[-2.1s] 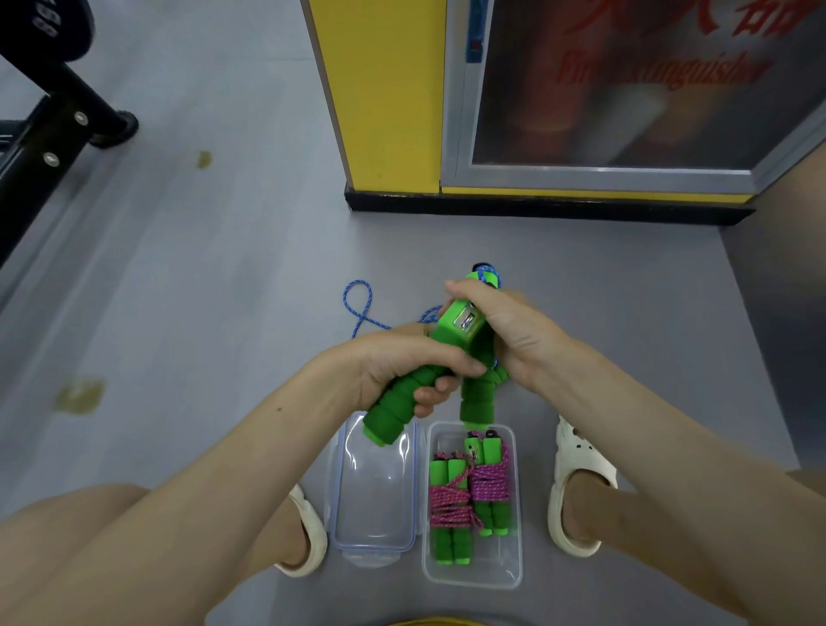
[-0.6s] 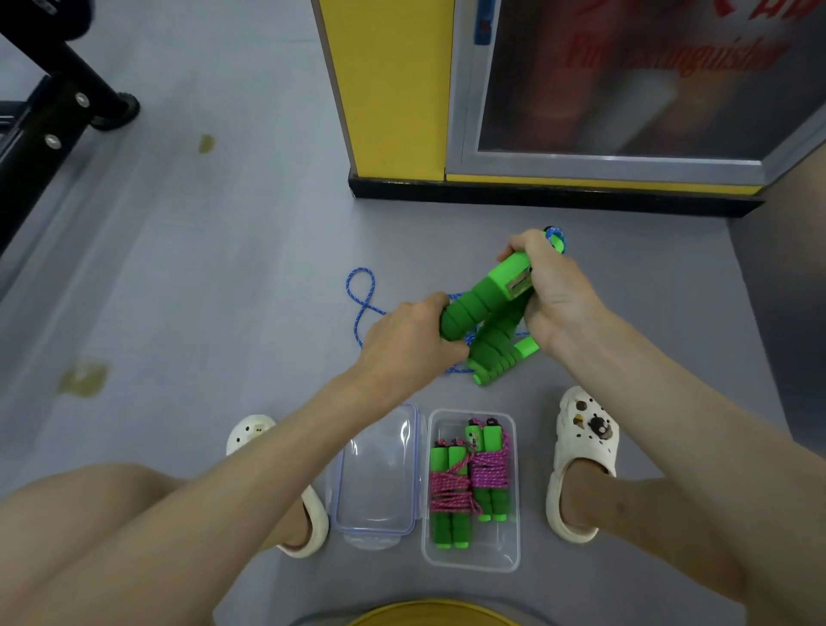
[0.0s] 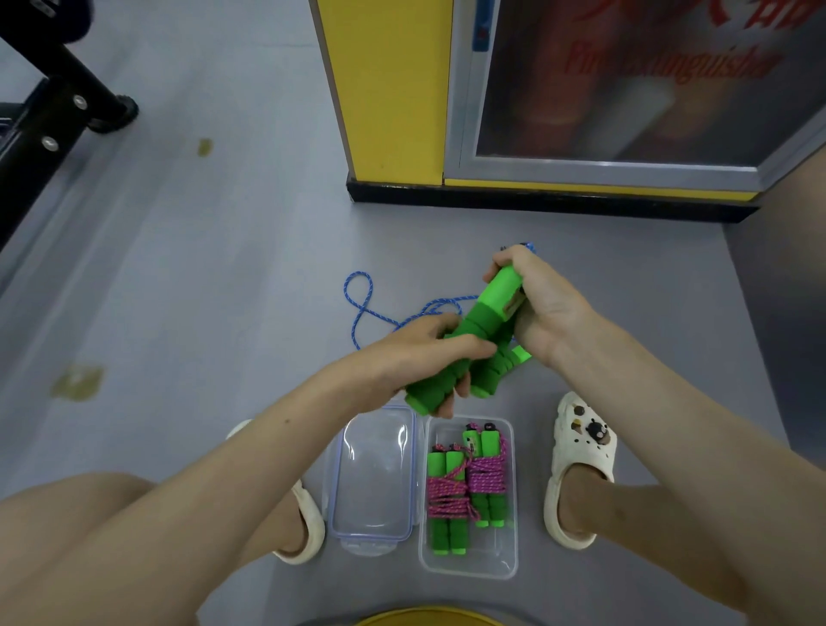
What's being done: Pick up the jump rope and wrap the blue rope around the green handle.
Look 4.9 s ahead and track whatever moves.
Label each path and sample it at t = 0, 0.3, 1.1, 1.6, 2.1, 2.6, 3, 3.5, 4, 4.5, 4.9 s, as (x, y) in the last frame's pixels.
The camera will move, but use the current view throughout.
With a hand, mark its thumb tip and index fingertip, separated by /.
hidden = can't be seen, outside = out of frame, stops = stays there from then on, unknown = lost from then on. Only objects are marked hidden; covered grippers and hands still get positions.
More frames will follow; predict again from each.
blue jump rope with green handles: (478, 333) (480, 332) (440, 316) (419, 306) (406, 309) (395, 303) (392, 299) (396, 287) (386, 282) (381, 279) (388, 288)
left hand: (492, 352)/(482, 355) (476, 338)/(449, 337) (466, 333)/(472, 328) (429, 321)/(449, 322) (410, 330)/(442, 337) (390, 322)/(419, 333) (391, 316)/(418, 326) (397, 299)/(429, 307) (395, 285)/(421, 294) (395, 285)/(410, 288) (408, 307)/(407, 299)
right hand: (487, 261)/(493, 276) (477, 277)/(482, 291) (454, 286)/(470, 240) (448, 280)/(445, 273) (430, 286)/(435, 252) (416, 283)/(436, 276) (424, 286)/(428, 256) (432, 279)/(429, 302) (450, 281)/(443, 268) (424, 299)/(429, 297) (437, 291)/(426, 301)

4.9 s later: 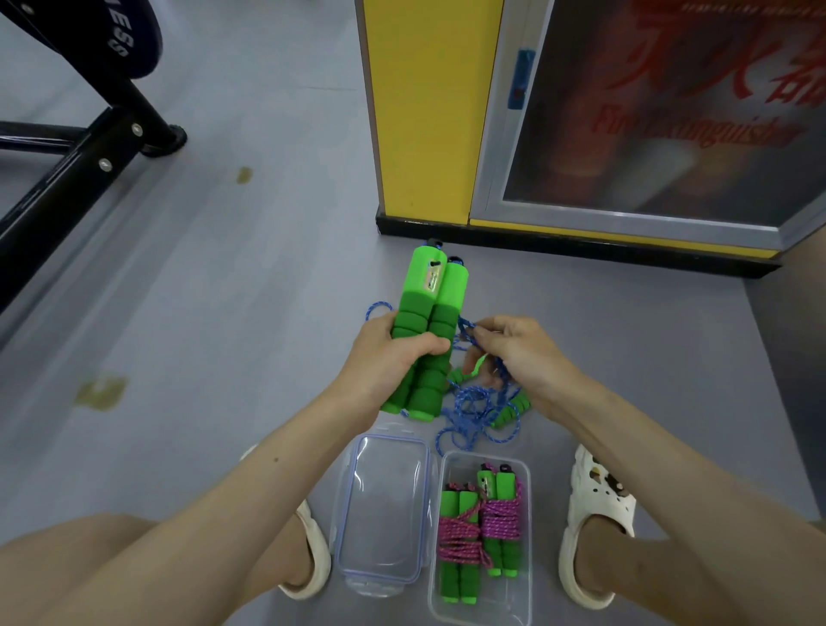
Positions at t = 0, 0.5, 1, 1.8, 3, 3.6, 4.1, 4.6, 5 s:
blue jump rope with green handles: (426, 325) (434, 326) (453, 325) (482, 335) (434, 313) (444, 318) (456, 320) (468, 324) (454, 340)
left hand: (445, 345)/(444, 337) (430, 343)/(417, 331) (433, 355)/(424, 300) (498, 358)/(503, 368) (436, 350)/(421, 345) (422, 334)/(408, 323) (405, 371)/(410, 333) (467, 318)/(455, 334) (441, 298)/(436, 295)
right hand: (471, 331)/(460, 340) (462, 328)/(454, 360) (439, 348)/(449, 368) (488, 298)/(489, 337) (473, 335)/(472, 336) (457, 344)/(451, 354) (461, 311)/(464, 345) (497, 300)/(495, 332) (476, 315)/(485, 353)

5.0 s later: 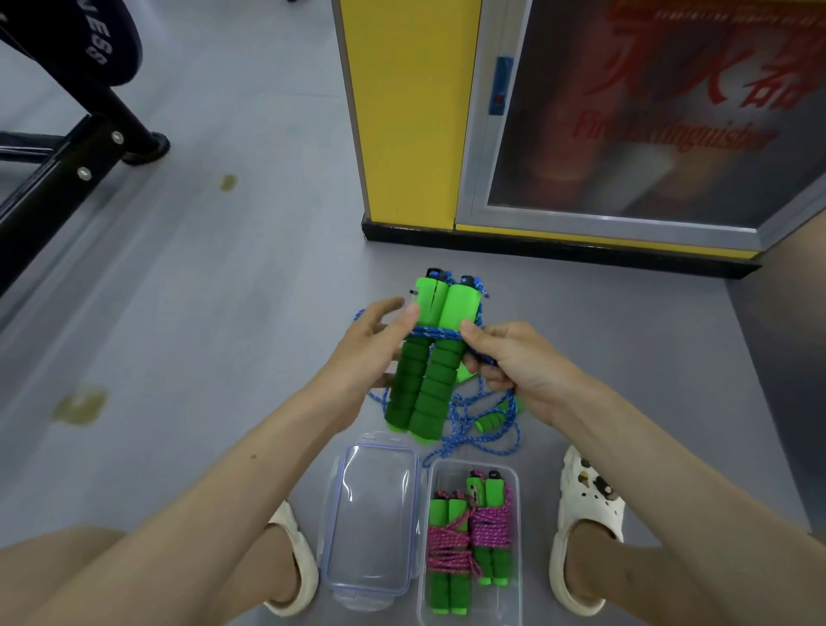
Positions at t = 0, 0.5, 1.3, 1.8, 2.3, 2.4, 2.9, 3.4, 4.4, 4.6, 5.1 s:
blue jump rope with green handles: (434, 348) (415, 366) (418, 370) (414, 375) (426, 326) (419, 327) (419, 323) (422, 304) (444, 329) (456, 318) (442, 308)
left hand: (419, 307)/(415, 303) (408, 294)/(426, 314) (397, 289)/(428, 311) (400, 294)/(427, 322) (434, 359)/(437, 355) (427, 363)/(426, 354) (418, 355)/(400, 355) (409, 325)/(392, 317) (394, 364)/(404, 313) (460, 339)/(428, 313) (436, 357)/(433, 331)
right hand: (455, 323)/(465, 361) (440, 333)/(446, 368) (438, 331)/(440, 364) (435, 339)/(435, 370) (473, 306)/(455, 347) (459, 331)/(457, 354) (449, 352)/(457, 340) (459, 323)/(446, 337) (450, 317)/(471, 356) (473, 309)/(480, 343) (468, 314)/(458, 337)

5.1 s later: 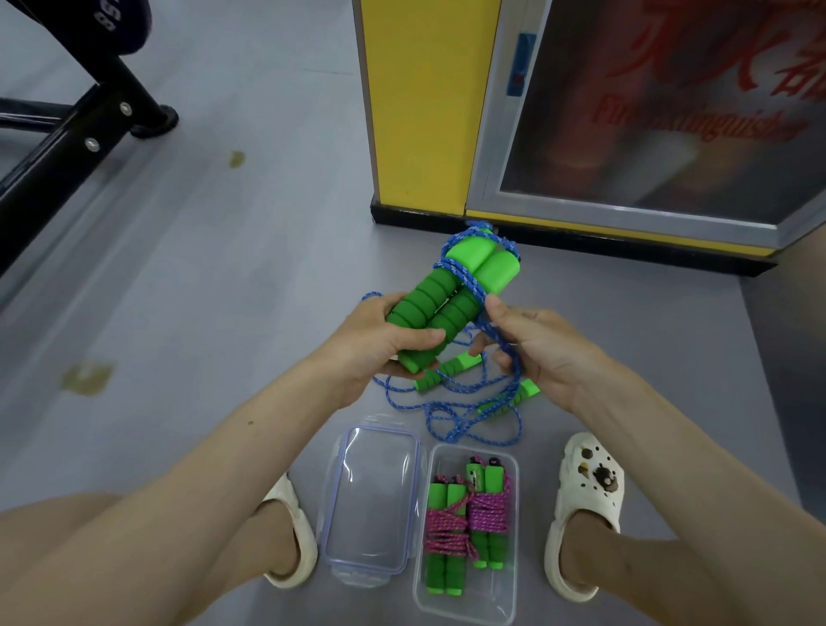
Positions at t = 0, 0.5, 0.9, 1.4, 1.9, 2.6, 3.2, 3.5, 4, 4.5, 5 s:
blue jump rope with green handles: (452, 292) (428, 269) (434, 270) (446, 276) (451, 283) (458, 315) (430, 295) (432, 293) (423, 295) (440, 308) (470, 308)
left hand: (444, 340)/(442, 314) (418, 315)/(410, 282) (417, 312)/(410, 278) (402, 324)/(410, 288) (367, 340)/(410, 284) (448, 306)/(428, 290) (433, 336)/(419, 312) (434, 331)/(416, 300) (408, 316)/(399, 282) (414, 331)/(418, 286) (470, 345)/(450, 286)
right hand: (479, 298)/(467, 321) (486, 311)/(480, 329) (469, 331)/(476, 323) (480, 309)/(462, 327) (468, 304)/(445, 318) (467, 311)/(474, 332) (457, 333)/(463, 339) (466, 331)/(471, 332) (444, 331)/(438, 352) (449, 327)/(434, 352) (472, 296)/(475, 339)

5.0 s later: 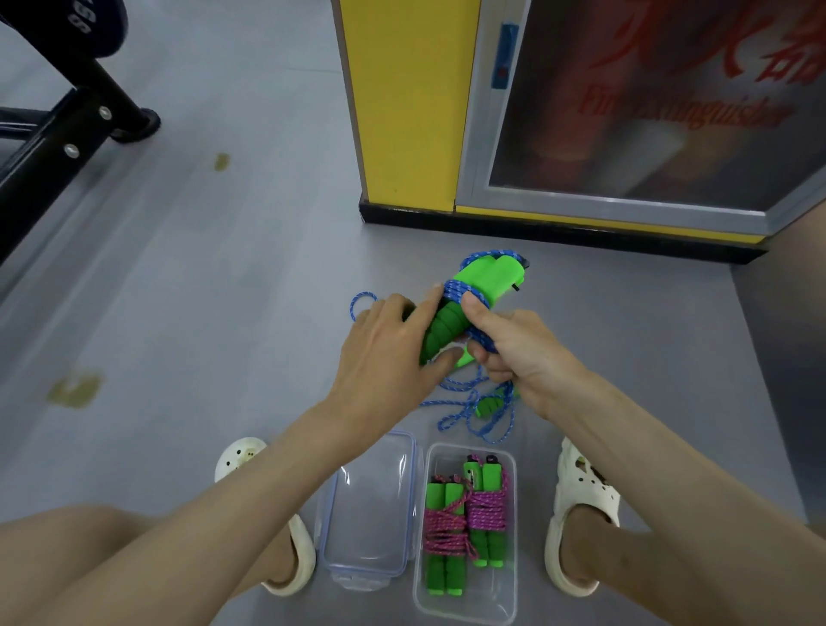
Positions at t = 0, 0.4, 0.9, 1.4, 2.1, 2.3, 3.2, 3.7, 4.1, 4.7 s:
blue jump rope with green handles: (458, 307) (445, 307) (416, 280) (425, 277) (433, 300) (440, 306) (456, 300) (432, 283) (439, 283) (463, 303)
left hand: (459, 345)/(437, 285) (452, 333)/(457, 334) (421, 314)/(410, 283) (422, 302)/(409, 252) (383, 367)/(394, 324) (377, 361)/(398, 319) (462, 322)/(461, 327) (429, 316)/(424, 274) (431, 307)/(423, 255) (401, 354)/(431, 293)
right hand: (460, 294)/(464, 339) (463, 302)/(459, 346) (454, 335)/(470, 328) (456, 323)/(446, 346) (449, 320)/(431, 342) (434, 314)/(432, 359) (465, 299)/(457, 336) (472, 336)/(480, 331) (465, 328)/(458, 347) (450, 296)/(452, 336)

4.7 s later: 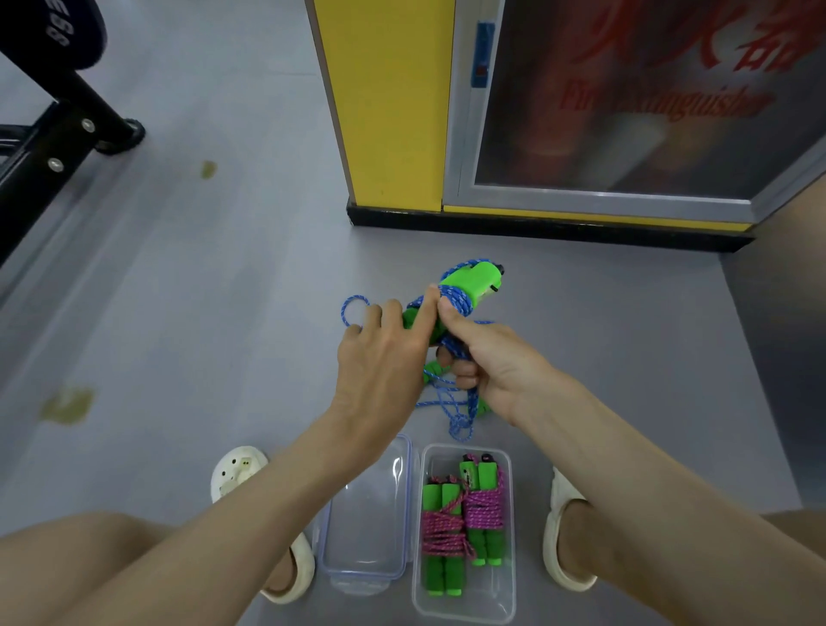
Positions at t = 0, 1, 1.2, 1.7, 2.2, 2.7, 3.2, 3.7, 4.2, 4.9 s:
blue jump rope with green handles: (445, 306) (418, 292) (416, 295) (424, 295) (437, 314) (466, 302) (436, 294) (419, 293) (434, 295) (431, 298)
left hand: (387, 359)/(414, 296) (422, 321)/(413, 305) (418, 324)/(411, 300) (422, 318)/(407, 278) (417, 354)/(414, 292) (449, 366)/(451, 291) (435, 321)/(439, 328) (414, 322)/(394, 284) (386, 356)/(393, 307) (426, 307)/(421, 310)
right hand: (431, 299)/(436, 339) (434, 347)/(440, 347) (445, 346)/(441, 344) (439, 337)/(433, 358) (447, 341)/(442, 363) (450, 304)/(458, 346) (436, 302)/(436, 341) (434, 351)/(438, 358) (422, 317)/(418, 350) (430, 304)/(443, 345)

